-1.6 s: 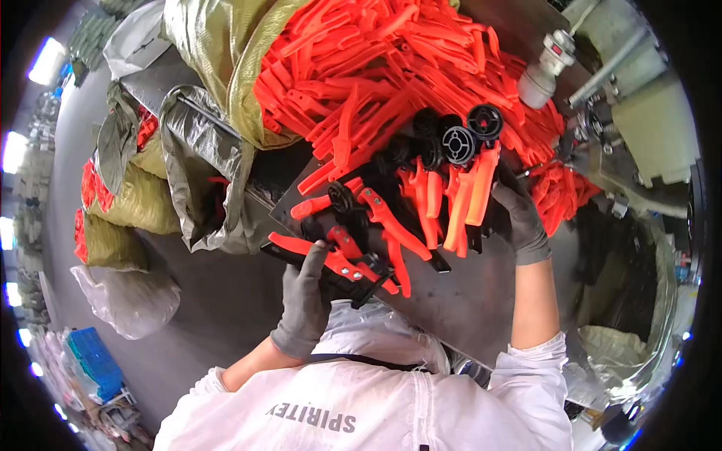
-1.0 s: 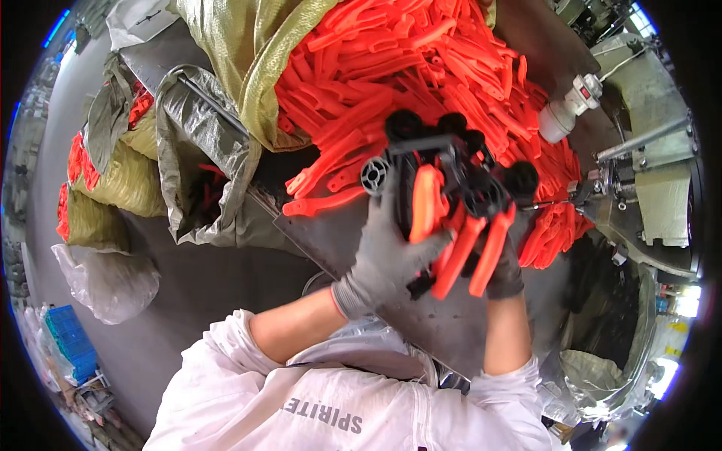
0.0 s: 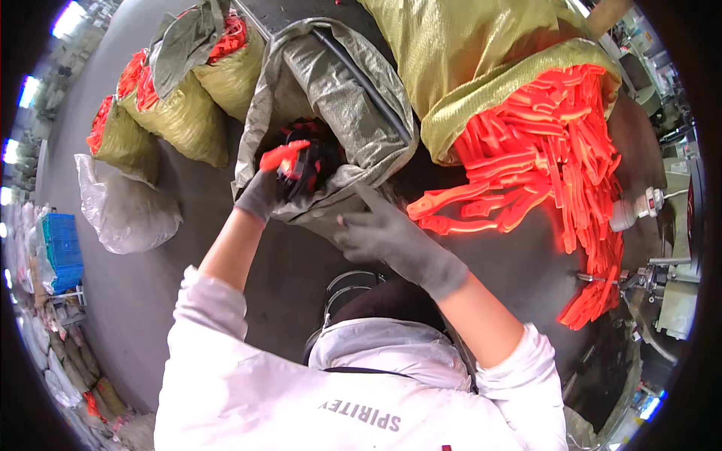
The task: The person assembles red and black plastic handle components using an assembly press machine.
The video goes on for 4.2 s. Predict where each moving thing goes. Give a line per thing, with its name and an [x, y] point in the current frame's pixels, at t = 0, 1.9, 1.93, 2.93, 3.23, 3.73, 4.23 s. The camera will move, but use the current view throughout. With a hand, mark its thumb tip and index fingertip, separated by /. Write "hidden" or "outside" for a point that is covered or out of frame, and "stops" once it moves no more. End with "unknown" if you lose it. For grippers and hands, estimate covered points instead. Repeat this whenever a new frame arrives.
red plastic handle: hidden [602, 290] [602, 290] [602, 287] [588, 290] [557, 302] [557, 302]
black plastic tool body: hidden [614, 329] [605, 321] [597, 276] [585, 274] [530, 288] [530, 288]
red plastic handle: hidden hidden hidden hidden [561, 229] [561, 270] [587, 267]
black plastic tool body: hidden [571, 346] [571, 346] [571, 346] [571, 346] [571, 346] [606, 300]
red plastic handle: hidden hidden hidden hidden [571, 223] [566, 260] [599, 247]
left hand: [287, 146]/[300, 147] [599, 269]/[586, 274] [599, 270]/[586, 275] [548, 237]/[562, 220] [558, 232]/[571, 218] [557, 288]/[561, 263] [596, 267]/[590, 261]
right hand: [348, 234]/[352, 196] [596, 330]/[608, 318] [597, 325]/[606, 311] [589, 295]/[592, 278] [578, 293]/[579, 278] [580, 329]/[585, 315] [599, 306]/[605, 291]

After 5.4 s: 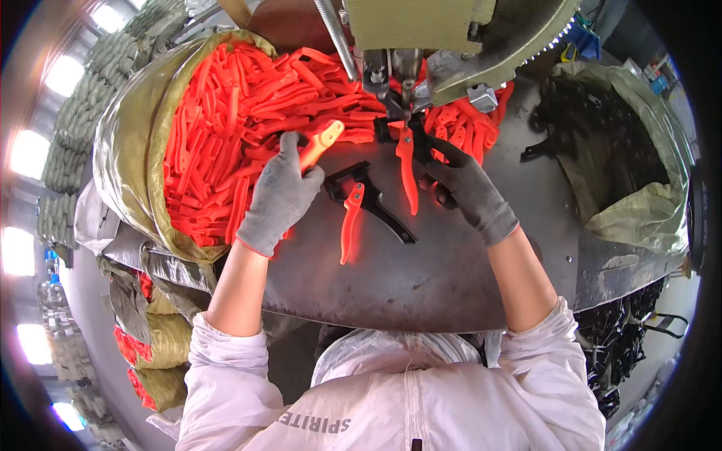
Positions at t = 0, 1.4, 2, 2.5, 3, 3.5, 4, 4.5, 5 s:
red plastic handle: [407, 169] [372, 237] stops
black plastic tool body: [420, 140] [386, 209] [386, 209] [386, 209] [386, 209] [386, 209] [386, 209] hidden hidden
red plastic handle: [319, 145] [389, 147] [395, 145] [397, 147] [393, 157] [394, 163] [406, 178] [378, 229] [378, 229]
black plastic tool body: [544, 147] [431, 130] [432, 130] [426, 132] [418, 135] [420, 137] [423, 141] [397, 214] [397, 214]
red plastic handle: hidden [371, 118] [366, 118] [370, 125] [324, 129] [349, 135] [395, 156] [381, 170] [386, 145]
black plastic tool body: hidden hidden hidden hidden hidden hidden hidden [552, 107] [480, 127]
red plastic handle: hidden hidden hidden hidden hidden [326, 132] [369, 154] [362, 171] [370, 123]
left hand: [314, 170]/[293, 145] [389, 140]/[391, 140] [388, 138]/[389, 141] [381, 143]/[380, 142] [317, 143]/[306, 125] [342, 158]/[331, 137] [391, 176]/[381, 159] [378, 180]/[371, 173] [386, 138]/[390, 131]
right hand: [432, 166]/[426, 145] [441, 152]/[435, 126] [433, 153]/[430, 116] [429, 152]/[422, 120] [427, 156]/[424, 132] [432, 159]/[426, 137] [424, 166]/[423, 146] [567, 115]/[567, 99] [489, 142]/[482, 114]

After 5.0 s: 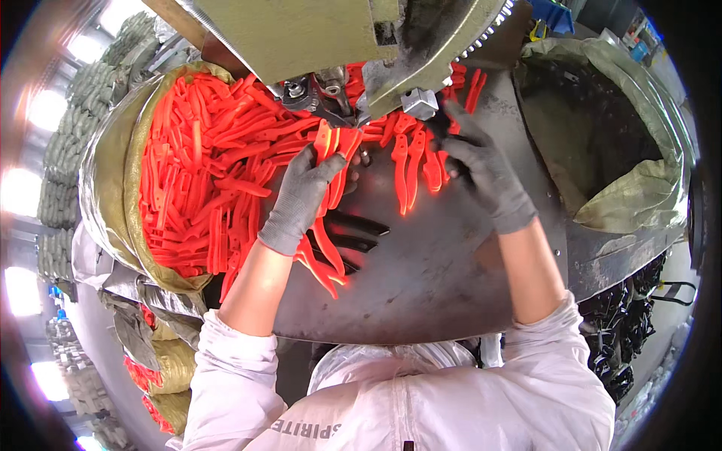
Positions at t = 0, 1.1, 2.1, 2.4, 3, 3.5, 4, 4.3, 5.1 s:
red plastic handle: [343, 161] [350, 170] [332, 237] hidden hidden hidden hidden hidden hidden
black plastic tool body: [442, 126] [378, 146] [368, 203] hidden hidden hidden hidden hidden hidden
red plastic handle: [324, 141] [254, 165] [353, 171] [336, 190] [339, 191] [338, 193] [342, 195] [340, 197] [331, 174]
black plastic tool body: hidden hidden hidden hidden hidden hidden [480, 177] [480, 177] [405, 133]
red plastic handle: hidden hidden [337, 157] [317, 184] [313, 183] [318, 185] [319, 182] [318, 174] [316, 149]
left hand: [340, 154]/[346, 145] [262, 172]/[247, 168] [343, 189]/[348, 175] [330, 206]/[335, 202] [327, 200]/[334, 196] [331, 205]/[336, 203] [334, 206]/[336, 202] [333, 192]/[339, 186] [342, 160]/[347, 163]
right hand: [452, 142]/[444, 112] [383, 168]/[383, 134] [396, 180]/[391, 146] [554, 145]/[559, 139] [564, 187]/[581, 175] [616, 152]/[623, 121] [536, 176]/[544, 145] [562, 129]/[556, 124] [417, 145]/[416, 127]

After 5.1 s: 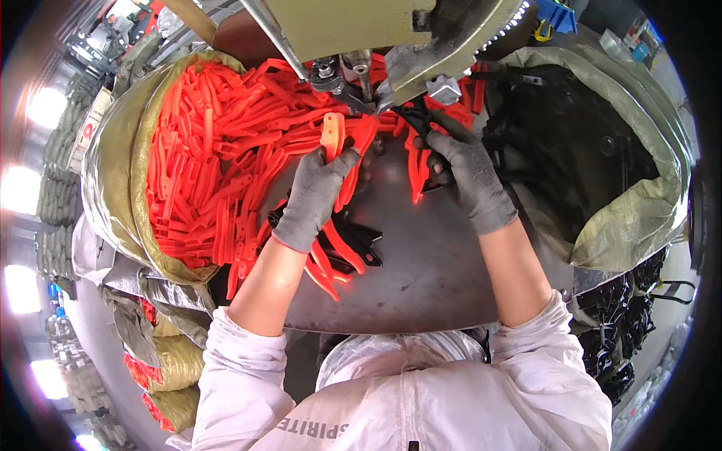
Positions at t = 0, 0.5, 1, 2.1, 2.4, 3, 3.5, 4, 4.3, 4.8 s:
red plastic handle: [357, 156] [364, 155] [354, 160] [322, 214] stops
black plastic tool body: [422, 122] [393, 137] [385, 138] [341, 209] stops
red plastic handle: [332, 136] [350, 137] [292, 145] [355, 154] [359, 153] [365, 155] [370, 171] [311, 178] hidden hidden
black plastic tool body: hidden hidden hidden [436, 126] [389, 132] [393, 131] [388, 145] [306, 168] [306, 168] hidden
red plastic handle: hidden hidden hidden hidden hidden hidden [308, 131] [364, 172] [346, 154] [356, 151]
black plastic tool body: hidden hidden hidden [527, 178] [527, 178] [527, 178] [527, 178] [523, 192] [519, 201] [396, 129]
left hand: [358, 147]/[362, 151] [363, 152]/[362, 157] [296, 155]/[298, 169] [361, 140]/[371, 147] [368, 133]/[375, 147] [318, 153]/[314, 139] [309, 143]/[301, 132] [370, 185]/[369, 182] [348, 151]/[356, 161] [361, 137]/[372, 145]
right hand: [431, 135]/[429, 118] [398, 156]/[400, 133] [402, 155]/[402, 131] [450, 157]/[444, 141] [402, 151]/[402, 122] [408, 163]/[407, 132] [406, 173]/[405, 150] [477, 173]/[481, 154] [510, 188]/[510, 173] [410, 145]/[410, 118]

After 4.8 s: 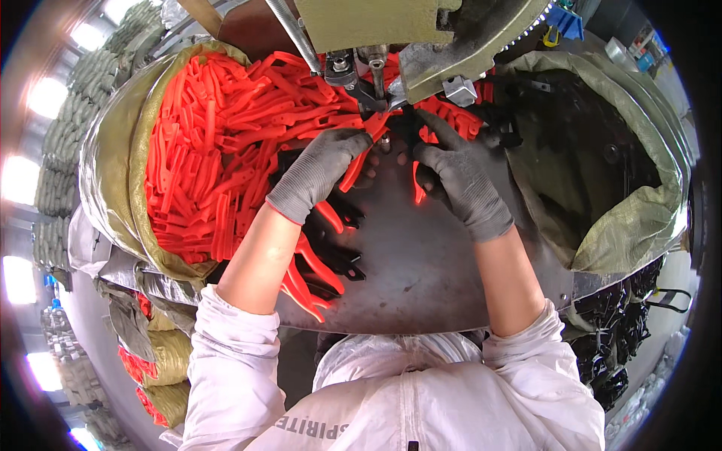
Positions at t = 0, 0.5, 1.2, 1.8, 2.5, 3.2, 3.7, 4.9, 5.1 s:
red plastic handle: [363, 149] [364, 145] [374, 159] [380, 165] [307, 182] hidden hidden hidden hidden
black plastic tool body: [406, 127] [405, 130] [399, 134] [398, 133] [287, 175] [287, 175] [287, 175] hidden hidden
red plastic handle: hidden hidden hidden [302, 104] [403, 138] [359, 152] [361, 151] [374, 171] [393, 125]
black plastic tool body: [494, 124] [494, 124] [494, 124] [494, 124] [495, 127] [441, 126] [401, 128] [399, 146] [410, 132]
red plastic handle: hidden hidden hidden hidden hidden hidden hidden [336, 146] [401, 149]
left hand: [369, 134]/[379, 143] [370, 136]/[374, 147] [338, 142]/[329, 124] [300, 113]/[291, 102] [402, 154]/[397, 157] [371, 135]/[381, 144] [377, 132]/[384, 147] [325, 149]/[318, 149] [385, 156]/[383, 166]
right hand: [418, 144]/[418, 117] [396, 147]/[402, 111] [399, 152]/[400, 135] [408, 156]/[406, 132] [424, 146]/[425, 133] [458, 141]/[455, 115] [418, 149]/[414, 125] [409, 170]/[404, 147] [392, 166]/[385, 146]

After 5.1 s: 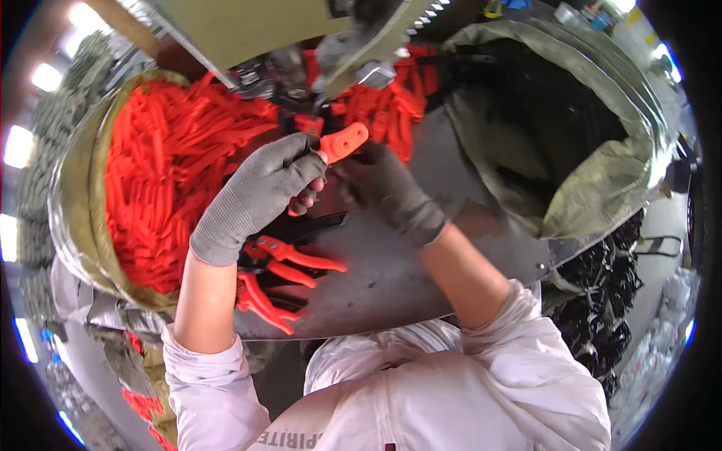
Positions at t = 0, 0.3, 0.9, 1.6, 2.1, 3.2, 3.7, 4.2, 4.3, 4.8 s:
red plastic handle: [309, 126] [341, 231] stops
black plastic tool body: [333, 130] [316, 219] [316, 219] [316, 219] [316, 219] hidden hidden hidden hidden hidden
red plastic handle: [336, 147] [303, 165] [302, 150] [309, 158] [316, 173] [292, 231] stops
black plastic tool body: hidden [513, 163] [327, 127] [316, 138] [323, 146] [287, 221] stops
red plastic handle: hidden hidden hidden [270, 137] [264, 159] [305, 151] [306, 153] [314, 159] [315, 159] [321, 170]
black plastic tool body: hidden hidden hidden hidden hidden [353, 122] [340, 124] [339, 132] [338, 132] [339, 140]
red plastic handle: hidden hidden hidden hidden hidden hidden hidden [223, 152] [227, 152] [252, 161]
left hand: [318, 158]/[321, 167] [307, 163]/[315, 169] [311, 131]/[321, 142] [246, 148]/[248, 130] [254, 172]/[263, 137] [311, 132]/[319, 141] [315, 131]/[322, 144] [206, 165]/[203, 159] [209, 166]/[205, 158] [239, 174]/[249, 148]
right hand: [333, 165]/[326, 146] [501, 163]/[509, 155] [365, 144]/[361, 118] [347, 150]/[343, 124] [350, 166]/[350, 136] [363, 145]/[363, 109] [353, 147]/[348, 112] [349, 154]/[346, 122] [349, 152]/[345, 120] [352, 165]/[348, 133]

